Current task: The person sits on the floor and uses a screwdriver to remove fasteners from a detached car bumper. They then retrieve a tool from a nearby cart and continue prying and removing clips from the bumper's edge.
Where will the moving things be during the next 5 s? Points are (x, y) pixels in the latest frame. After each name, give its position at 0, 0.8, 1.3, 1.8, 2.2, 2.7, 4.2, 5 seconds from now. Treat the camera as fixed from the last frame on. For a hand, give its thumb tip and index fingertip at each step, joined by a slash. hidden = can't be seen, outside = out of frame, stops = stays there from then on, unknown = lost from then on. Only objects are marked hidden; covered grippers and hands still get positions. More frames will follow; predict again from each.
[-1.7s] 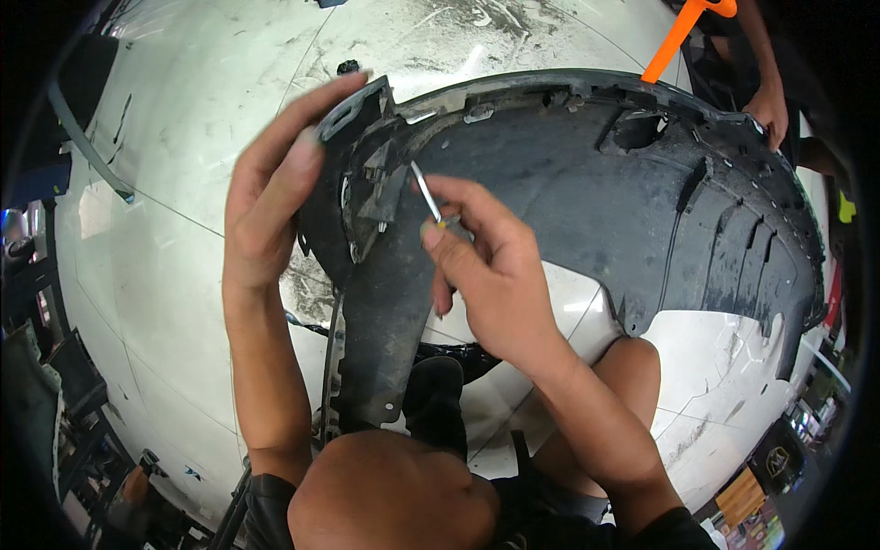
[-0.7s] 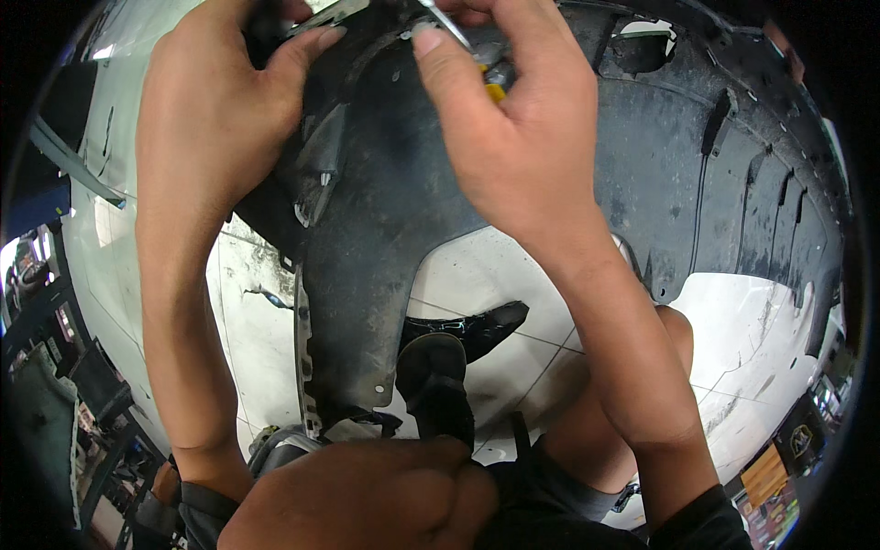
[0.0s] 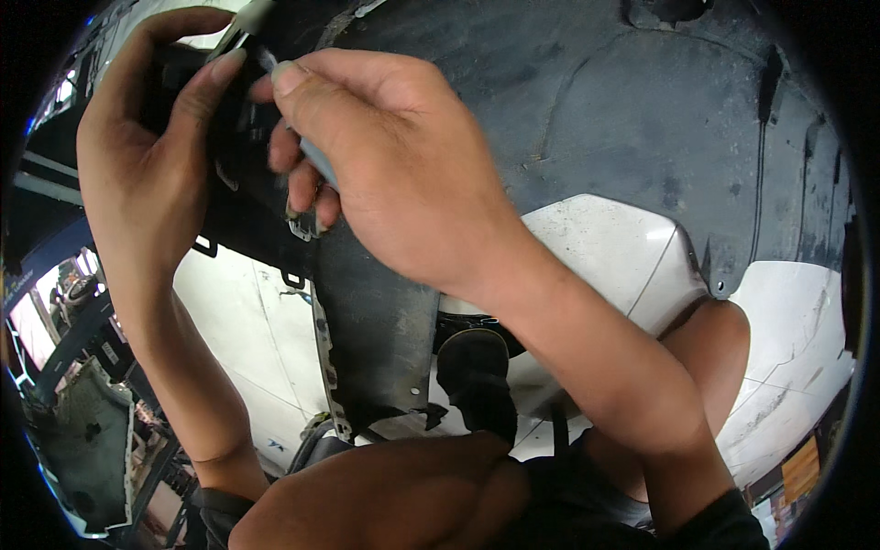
yellow and gray stubby screwdriver: (305, 137) (236, 66) (254, 54) (306, 56) (337, 66) (343, 31) (219, 195) (336, 145)
black plastic car bumper: (564, 96) (582, 96) (587, 97) (588, 88) (576, 72) (565, 60) (485, 88) (417, 93)
left hand: (228, 57)/(219, 29) (231, 67)/(246, 12) (223, 69)/(237, 11) (231, 67)/(241, 14) (200, 105)/(203, 31) (183, 101)/(195, 75) (284, 192)/(276, 137) (233, 215)/(230, 212)
right hand: (292, 85)/(280, 154) (215, 77)/(194, 155) (239, 55)/(226, 98) (301, 86)/(304, 104) (231, 86)/(270, 93) (242, 64)/(283, 58) (222, 207)/(229, 227) (275, 153)/(315, 166)

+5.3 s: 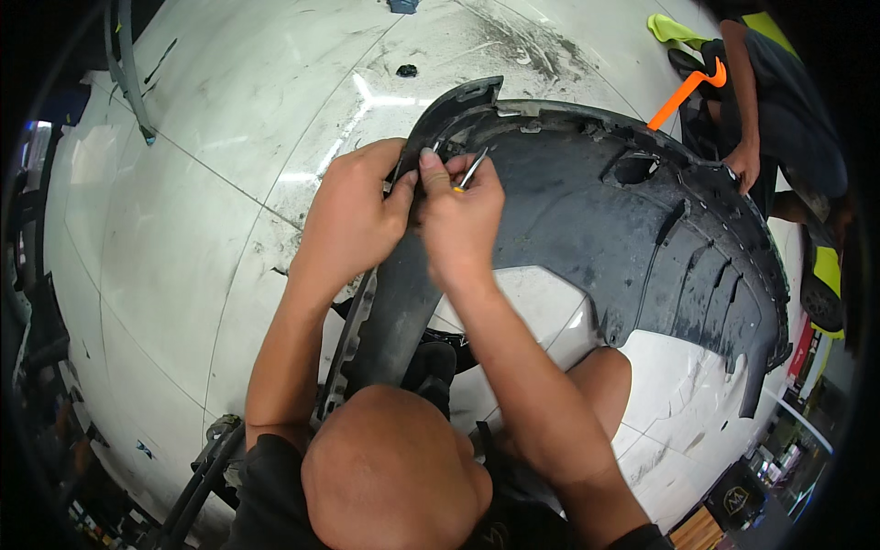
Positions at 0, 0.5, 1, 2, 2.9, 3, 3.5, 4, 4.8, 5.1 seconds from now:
yellow and gray stubby screwdriver: (465, 180) (448, 261) (420, 271) (395, 259) (382, 241) (388, 240) (376, 234) (408, 254) stops
black plastic car bumper: (575, 195) (562, 200) (559, 199) (550, 190) (554, 188) (550, 188) (548, 188) (541, 184) (525, 185) (535, 186)
left hand: (411, 176)/(403, 166) (409, 229)/(398, 210) (401, 227)/(395, 215) (370, 279)/(396, 203) (403, 266)/(385, 198) (399, 264)/(383, 208) (381, 242)/(375, 214) (381, 222)/(373, 172) (401, 221)/(428, 158) (401, 221)/(426, 169)
right hand: (426, 156)/(443, 175) (440, 245)/(429, 237) (413, 240)/(408, 247) (404, 231)/(386, 241) (407, 212)/(390, 231) (420, 206)/(419, 214) (430, 202)/(428, 209) (427, 225)/(410, 228) (415, 221)/(396, 240) (421, 226)/(392, 232)

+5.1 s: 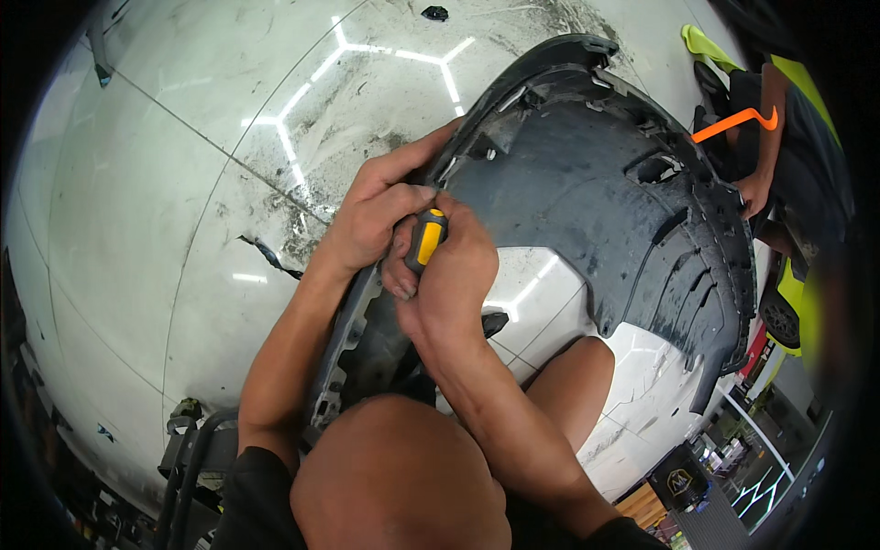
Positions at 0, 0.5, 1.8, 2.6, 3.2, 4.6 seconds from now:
yellow and gray stubby screwdriver: (428, 234) (440, 226) (452, 210) (500, 186) (522, 178) (475, 135)
black plastic car bumper: (588, 181) (596, 187) (632, 215) (625, 220) (636, 226) (644, 228)
left hand: (423, 194)/(457, 132) (418, 205)/(451, 145) (441, 183)/(436, 168) (450, 162)/(427, 150) (488, 136)/(460, 125) (477, 156)/(462, 135)
right hand: (449, 204)/(411, 207) (458, 194)/(434, 201) (434, 181)/(445, 188) (468, 157)/(494, 170) (508, 166)/(498, 162) (503, 169)/(510, 159)

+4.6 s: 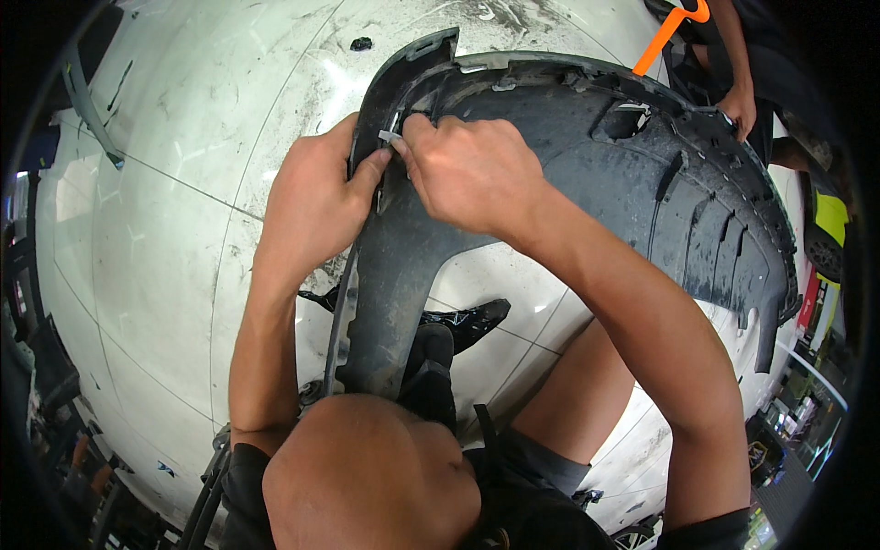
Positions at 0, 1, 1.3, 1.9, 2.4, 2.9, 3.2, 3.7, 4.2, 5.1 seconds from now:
yellow and gray stubby screwdriver: (392, 139) (429, 169) (407, 207) (417, 192) (423, 180) (386, 189) (393, 184) (395, 185) (372, 164) (373, 173)
black plastic car bumper: (571, 165) (548, 163) (544, 159) (558, 158) stops
left hand: (384, 156)/(373, 143) (384, 164)/(376, 145) (387, 171)/(377, 152) (386, 158)/(371, 146) (384, 157)/(380, 130) (367, 167)/(372, 135) stops
right hand: (423, 159)/(434, 149) (393, 165)/(420, 186) (382, 159)/(401, 193) (400, 174)/(395, 193) (404, 166)/(400, 189) (362, 170)/(368, 186) (375, 173)/(376, 196) (377, 168)/(370, 200) (342, 171)/(335, 205) (354, 160)/(346, 164)

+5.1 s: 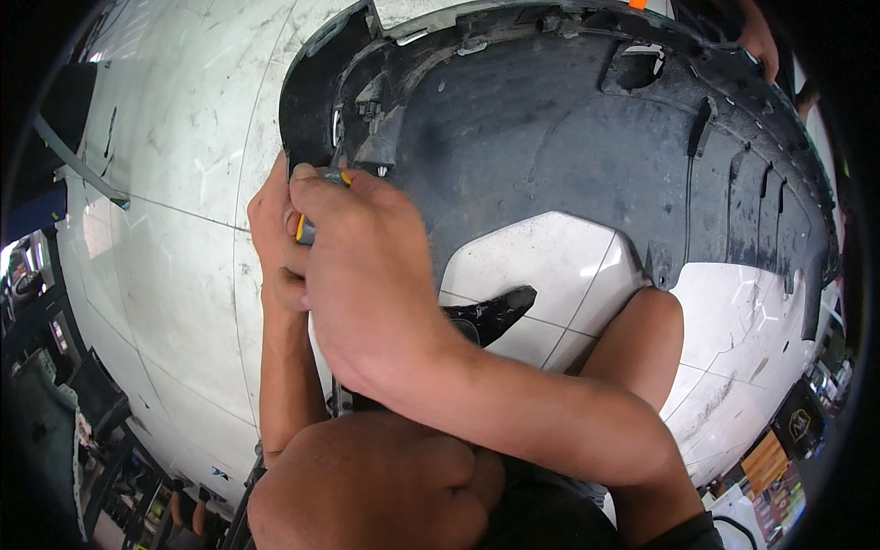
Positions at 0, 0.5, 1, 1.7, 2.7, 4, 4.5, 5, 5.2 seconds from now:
yellow and gray stubby screwdriver: (322, 190) (333, 217) (369, 184) (329, 181) (365, 174) (346, 184) (438, 126) (396, 138) (399, 134)
black plastic car bumper: (557, 131) (557, 129) (552, 130) (561, 131) (562, 130) (570, 119) (562, 118) (564, 121) (570, 122)
left hand: (328, 173)/(328, 138) (329, 175)/(327, 149) (341, 174)/(332, 150) (326, 176)/(326, 159) (345, 167)/(337, 160) (339, 139)/(338, 143) (345, 136)/(336, 135) (338, 155)/(331, 155) (333, 158)/(323, 157)
right hand: (295, 182)/(291, 187) (320, 185)/(310, 187) (348, 191)/(346, 209) (292, 178)/(305, 199) (358, 158)/(365, 191) (337, 123)/(328, 171) (369, 130)/(416, 137) (348, 125)/(385, 128) (348, 126)/(387, 134)

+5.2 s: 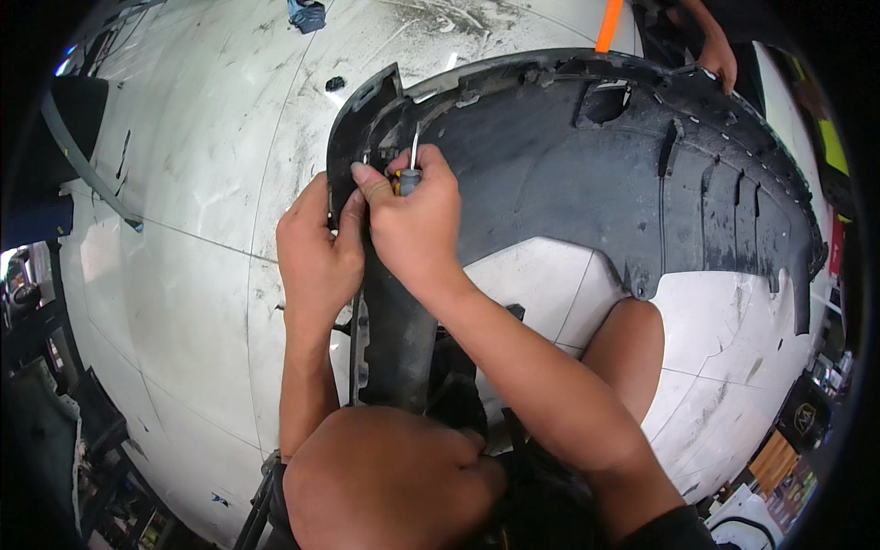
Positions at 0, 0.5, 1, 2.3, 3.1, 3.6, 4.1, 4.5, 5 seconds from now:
yellow and gray stubby screwdriver: (408, 176) (547, 153) (458, 154) (420, 108) (424, 104) (424, 100) (412, 97) (432, 101) (464, 119)
black plastic car bumper: (543, 162) (566, 167) (562, 168) (549, 164) (530, 177) (514, 178) (512, 176) (523, 175) (487, 209)
left hand: (357, 195)/(348, 193) (376, 164)/(359, 163) (429, 103)/(409, 64) (384, 97)/(390, 79) (374, 91)/(380, 72) (370, 78)/(370, 59) (367, 83)/(364, 67) (376, 79)/(375, 61) (385, 88)/(385, 71)
right hand: (368, 169)/(399, 176) (520, 146)/(525, 139) (447, 124)/(434, 145) (431, 128)/(419, 143) (428, 121)/(412, 154) (426, 112)/(418, 138) (417, 96)/(405, 111) (445, 128)/(441, 153) (460, 106)/(460, 121)

